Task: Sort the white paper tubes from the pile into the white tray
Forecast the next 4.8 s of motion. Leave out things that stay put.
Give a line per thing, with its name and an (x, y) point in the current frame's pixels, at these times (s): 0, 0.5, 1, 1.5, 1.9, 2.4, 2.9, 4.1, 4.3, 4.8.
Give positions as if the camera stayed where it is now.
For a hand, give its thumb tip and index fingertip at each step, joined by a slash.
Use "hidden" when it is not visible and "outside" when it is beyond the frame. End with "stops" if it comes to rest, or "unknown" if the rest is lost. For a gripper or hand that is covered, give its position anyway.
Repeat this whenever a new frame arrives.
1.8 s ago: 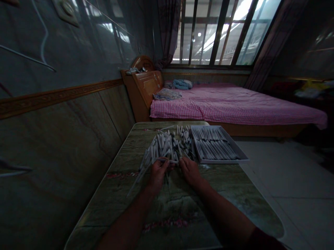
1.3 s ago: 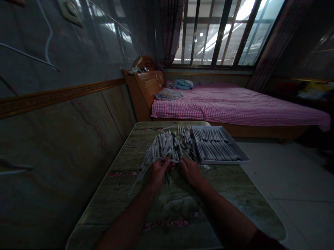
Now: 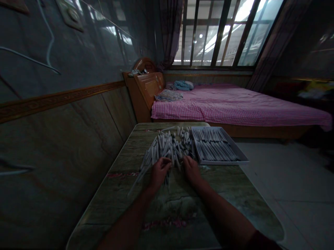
white paper tube: hidden hidden hidden (176, 151) (171, 158) (168, 161) (166, 161) (167, 164) (168, 160) (200, 139)
left hand: (172, 162)/(171, 161) (175, 158)/(175, 156) (176, 162)/(178, 158) (166, 158)/(165, 154) (158, 157)/(156, 153) (154, 155)/(152, 151) (154, 154)/(153, 155) (159, 157)/(155, 155) (158, 156)/(156, 152) (157, 155)/(156, 154)
right hand: (183, 158)/(181, 164) (187, 154)/(184, 159) (185, 155)/(183, 159) (184, 157)/(180, 157) (182, 160)/(178, 160) (178, 165)/(174, 164) (177, 165)/(173, 164) (177, 171)/(176, 174) (181, 166)/(180, 169) (203, 138)/(202, 141)

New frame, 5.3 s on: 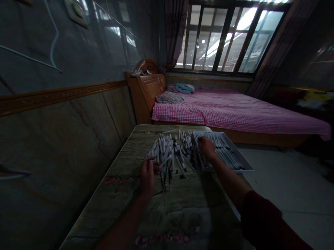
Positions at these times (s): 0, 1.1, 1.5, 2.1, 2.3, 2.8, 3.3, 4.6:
white paper tube: (151, 158) (162, 164) (160, 163) (156, 162) (154, 162) (153, 162) (153, 163) (163, 166)
left hand: (152, 158)/(154, 159) (170, 167)/(167, 167) (163, 163)/(161, 160) (161, 162)/(159, 162) (159, 161)/(157, 163) (156, 159)/(155, 162) (156, 160)/(155, 163) (167, 164)/(164, 165)
right hand: (197, 140)/(197, 141) (169, 168)/(164, 167) (171, 185)/(171, 180) (185, 182)/(182, 178) (185, 181)/(181, 177) (181, 184)/(176, 178) (181, 184)/(175, 177) (185, 173)/(179, 169)

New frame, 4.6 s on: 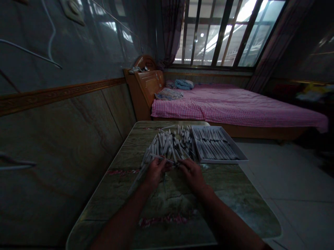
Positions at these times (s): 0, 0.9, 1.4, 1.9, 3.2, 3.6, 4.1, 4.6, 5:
white paper tube: (163, 158) (161, 158) (164, 160) (165, 161) (169, 162) stops
left hand: (166, 156)/(164, 158) (165, 157)/(163, 158) (168, 160)/(165, 159) (169, 160)/(166, 159) (171, 162)/(168, 162) stops
right hand: (183, 164)/(177, 161) (184, 167)/(181, 168) (180, 163)/(179, 162) (179, 165)/(178, 164) (180, 166)/(176, 167) (180, 164)/(178, 167) (180, 164)/(179, 171) stops

